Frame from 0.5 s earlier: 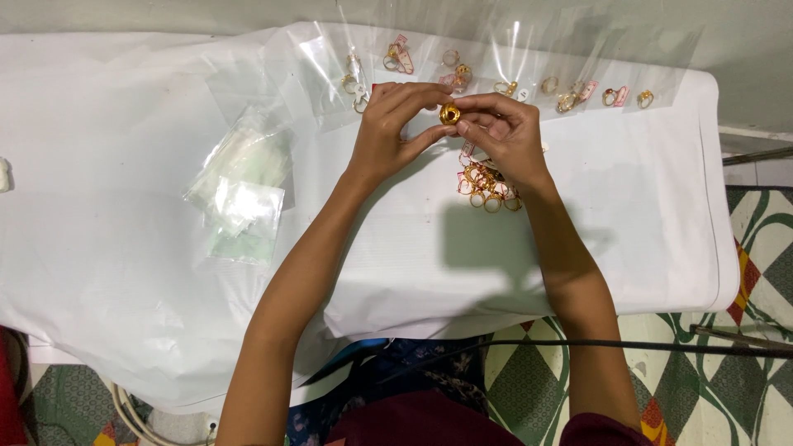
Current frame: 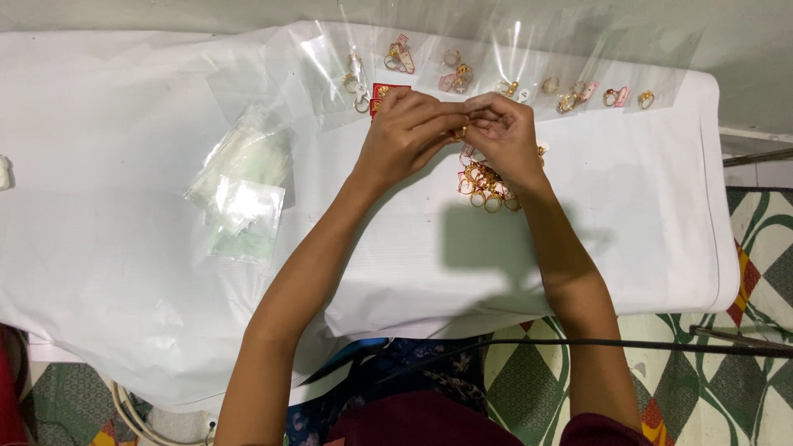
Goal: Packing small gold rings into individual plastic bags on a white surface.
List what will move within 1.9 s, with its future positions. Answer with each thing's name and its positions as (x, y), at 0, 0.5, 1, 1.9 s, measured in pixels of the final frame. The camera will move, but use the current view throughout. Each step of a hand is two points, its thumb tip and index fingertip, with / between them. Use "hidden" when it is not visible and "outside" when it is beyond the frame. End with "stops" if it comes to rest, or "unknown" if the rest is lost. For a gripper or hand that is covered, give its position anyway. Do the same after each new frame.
large gold ring: (458, 130) (459, 127) (450, 113) (443, 119)
left hand: (461, 133)/(467, 122) (461, 132)/(463, 116) (457, 133)/(449, 105) (437, 111)/(443, 106)
right hand: (458, 128)/(460, 110) (452, 126)/(460, 110) (461, 124)/(457, 101) (440, 129)/(447, 119)

